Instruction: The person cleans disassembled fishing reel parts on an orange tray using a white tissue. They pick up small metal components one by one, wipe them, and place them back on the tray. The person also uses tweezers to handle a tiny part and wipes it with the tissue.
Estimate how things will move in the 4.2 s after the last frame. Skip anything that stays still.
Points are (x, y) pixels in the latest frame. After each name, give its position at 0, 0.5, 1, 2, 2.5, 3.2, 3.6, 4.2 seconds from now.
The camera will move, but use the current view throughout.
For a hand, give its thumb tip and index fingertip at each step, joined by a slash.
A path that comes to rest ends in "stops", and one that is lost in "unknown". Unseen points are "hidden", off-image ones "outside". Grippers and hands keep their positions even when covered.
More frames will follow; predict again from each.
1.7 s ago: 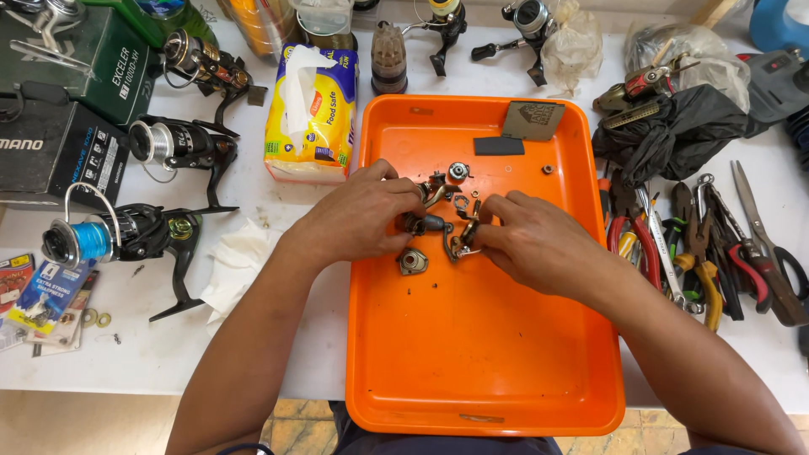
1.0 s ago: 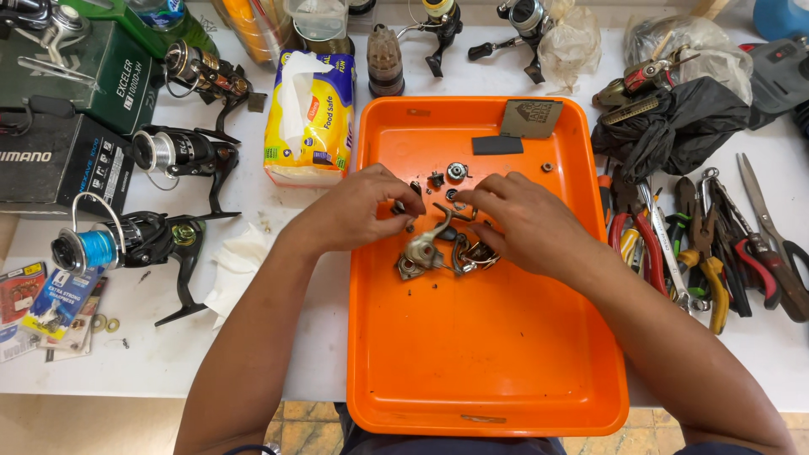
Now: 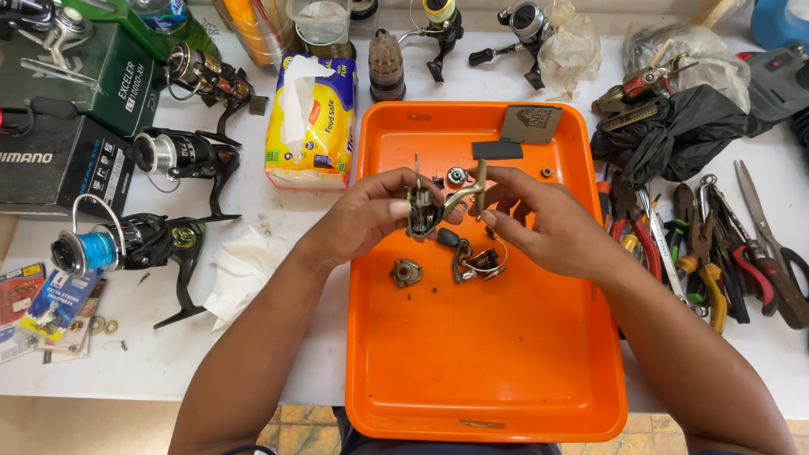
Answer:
silver reel body with foot: (430, 212) (445, 205) (446, 230) (453, 212) (455, 198) (457, 208) (458, 214) (454, 215)
thin metal main shaft: (418, 177) (435, 170) (432, 203) (433, 235) (433, 249) stops
left hand: (407, 205)/(439, 192) (416, 187)/(448, 175) (430, 181)/(437, 193) (435, 185)/(447, 180) (442, 203)/(448, 174) (441, 208)/(447, 182) (440, 207)/(448, 179) (440, 208)/(456, 181)
right hand: (487, 218)/(472, 169) (505, 189)/(489, 188) (498, 199)/(480, 201) (506, 185)/(489, 186) (514, 180)/(494, 176) (512, 180)/(490, 180) (511, 183)/(487, 182) (508, 189)/(487, 185)

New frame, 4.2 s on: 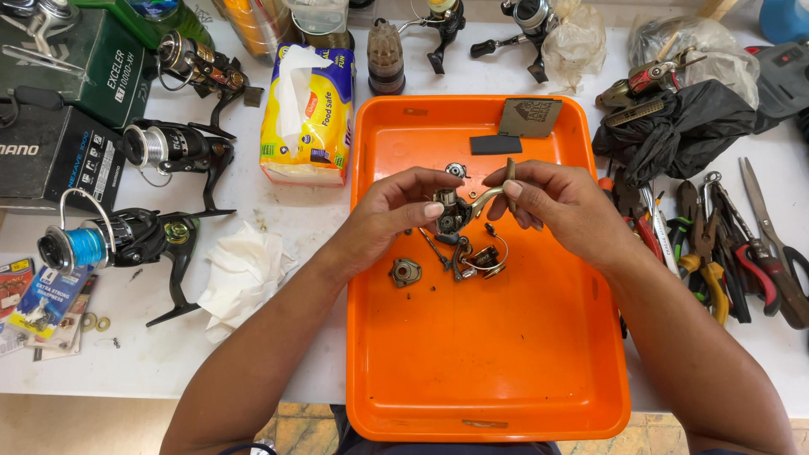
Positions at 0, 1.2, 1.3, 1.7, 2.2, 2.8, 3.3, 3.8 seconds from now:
silver reel body with foot: (455, 212) (420, 171) (418, 172) (402, 165) (371, 144) stops
metal reel spool: hidden (406, 207) (406, 207) (406, 207) (396, 202) (437, 203) (393, 149) (387, 163)
left hand: (441, 204)/(457, 176) (399, 173)/(411, 150) (396, 173)/(408, 149) (386, 168)/(395, 141) (367, 160)/(370, 126) (365, 154)/(365, 122) (376, 153)/(362, 114) (381, 156)/(369, 117)
right hand: (510, 185)/(488, 181) (500, 213)/(491, 195) (499, 216)/(489, 199) (503, 211)/(494, 189) (397, 218)/(404, 172) (476, 198)/(442, 155) (400, 169)/(390, 132) (455, 186)/(443, 176)

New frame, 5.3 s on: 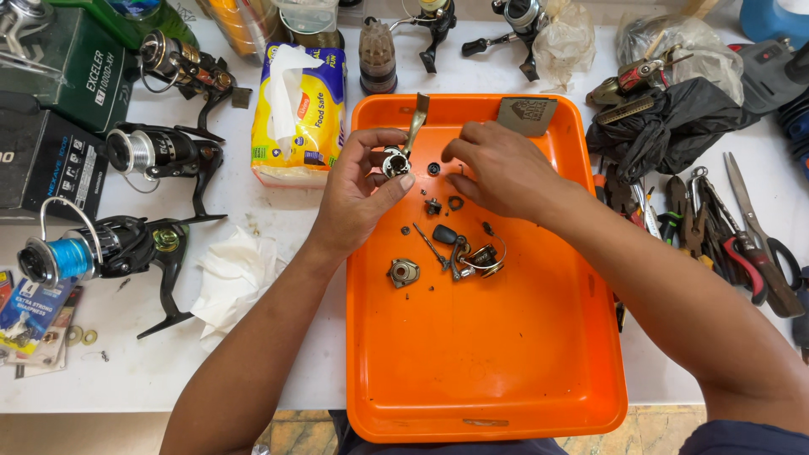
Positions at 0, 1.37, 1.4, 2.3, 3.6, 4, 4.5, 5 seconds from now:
silver reel body with foot: (399, 161) (403, 161) (403, 162) (412, 168) (396, 162) (394, 166) (387, 185) (385, 187)
reel rotor with bail wire: (482, 258) (499, 216) (500, 216) (484, 238) stops
silver reel side cover: (403, 272) (403, 272) (403, 272) (403, 272) (427, 256) (525, 196) hidden hidden
left hand: (412, 178)/(399, 137) (414, 179)/(403, 138) (414, 179)/(403, 138) (420, 186)/(410, 148) (410, 174)/(397, 135) (391, 160)/(393, 140) (405, 196)/(406, 155) (402, 195)/(409, 159)
right hand: (454, 181)/(454, 162) (517, 216)/(512, 196) (519, 220)/(514, 197) (555, 179)/(549, 164) (436, 271)/(423, 246) (541, 211)/(521, 185) (514, 226)/(504, 207) (458, 213)/(458, 209)

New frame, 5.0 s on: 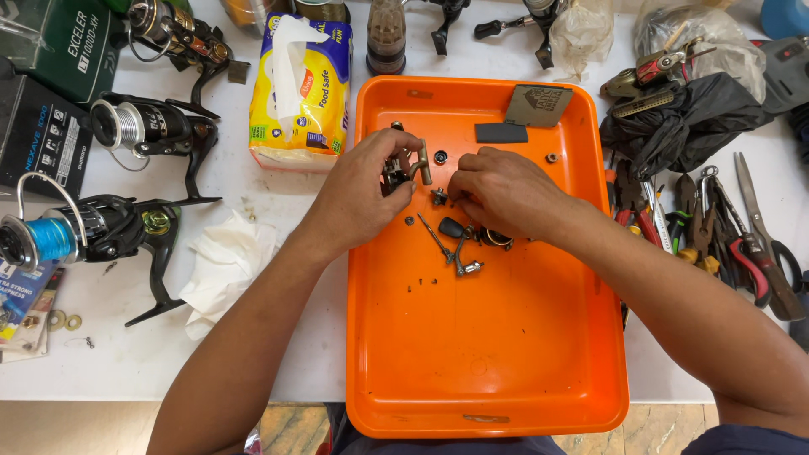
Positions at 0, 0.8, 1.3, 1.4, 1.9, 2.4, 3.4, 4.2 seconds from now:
silver reel body with foot: (394, 174) (419, 188) (436, 172) stops
left hand: (410, 184)/(420, 145) (407, 197)/(429, 170) (482, 229)/(485, 209) (480, 223)/(483, 201) (476, 217)/(482, 206) (478, 218)/(485, 207) (458, 189)/(459, 176) (437, 166)/(435, 173)
right hand: (465, 204)/(466, 199) (484, 194)/(483, 189) (497, 209)/(498, 217) (500, 207)/(498, 215) (501, 206)/(502, 217) (498, 209)/(500, 212) (529, 187)/(528, 189) (576, 126)/(581, 128)

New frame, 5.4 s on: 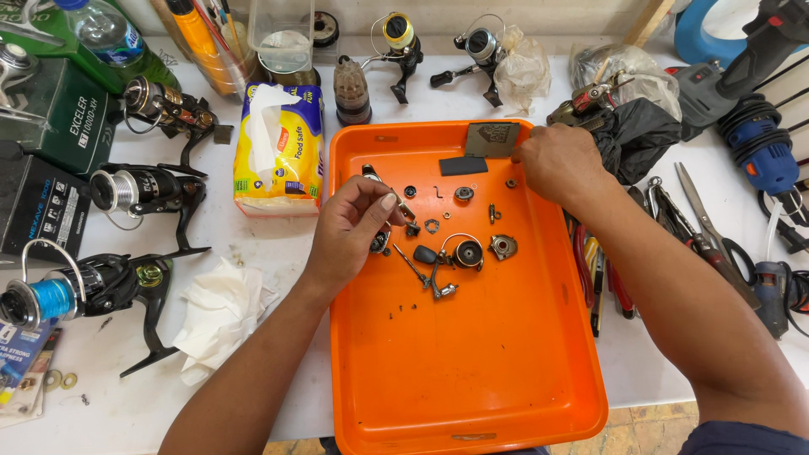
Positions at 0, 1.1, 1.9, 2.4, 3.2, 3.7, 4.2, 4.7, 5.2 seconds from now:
silver reel body with foot: (382, 236) (382, 236) (364, 238) (360, 236) (429, 228) (377, 193) (352, 199) (378, 227) (397, 249)
dark round pinion and clutch assembly: (412, 229) (412, 229) (412, 229) (412, 229) (412, 229) (412, 229) (405, 231) (446, 198) (430, 221)
left hand: (392, 200)/(393, 198) (361, 207)/(366, 208) (343, 190)/(347, 168) (342, 185)/(346, 170) (418, 220)/(432, 196) (383, 190)/(381, 172) (363, 195)/(362, 184) (392, 238)/(380, 224) (409, 234)/(402, 217)
right hand: (531, 162)/(536, 166) (521, 202)/(509, 203) (395, 222)/(391, 214) (386, 214)/(387, 217) (463, 201)/(451, 208) (441, 230)/(425, 215) (416, 232)/(410, 226) (461, 198)/(438, 198) (439, 229)/(427, 204)

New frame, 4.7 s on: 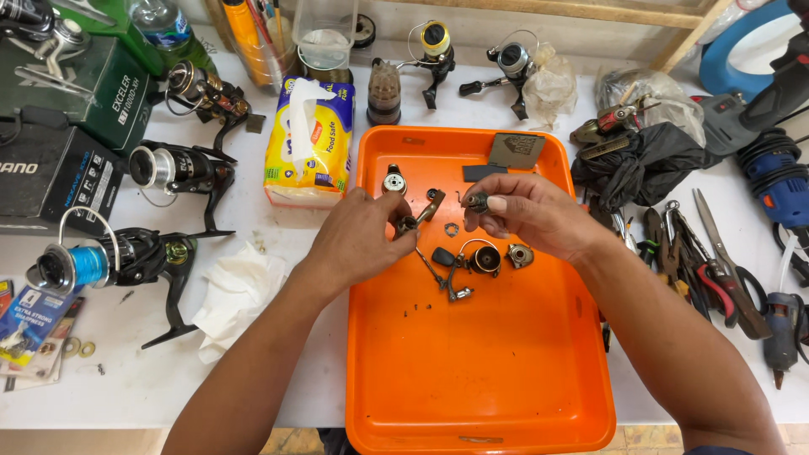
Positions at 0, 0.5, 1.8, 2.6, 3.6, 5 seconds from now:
silver reel body with foot: (408, 222) (432, 245) stops
dark round pinion and clutch assembly: (477, 201) (460, 221) (463, 223) (477, 206) (508, 176) (479, 256)
small black sleeve: hidden hidden (450, 223) (451, 221) hidden (440, 152)
left hand: (419, 236)/(406, 221) (440, 232)/(432, 215) (446, 234)/(449, 218) (446, 230)/(447, 214) (438, 171)/(435, 154) (480, 267)/(482, 234)
right hand: (492, 201)/(467, 200) (467, 230)/(456, 206) (461, 237)/(461, 205) (478, 220)/(482, 196) (514, 191)/(510, 167) (495, 252)/(467, 262)

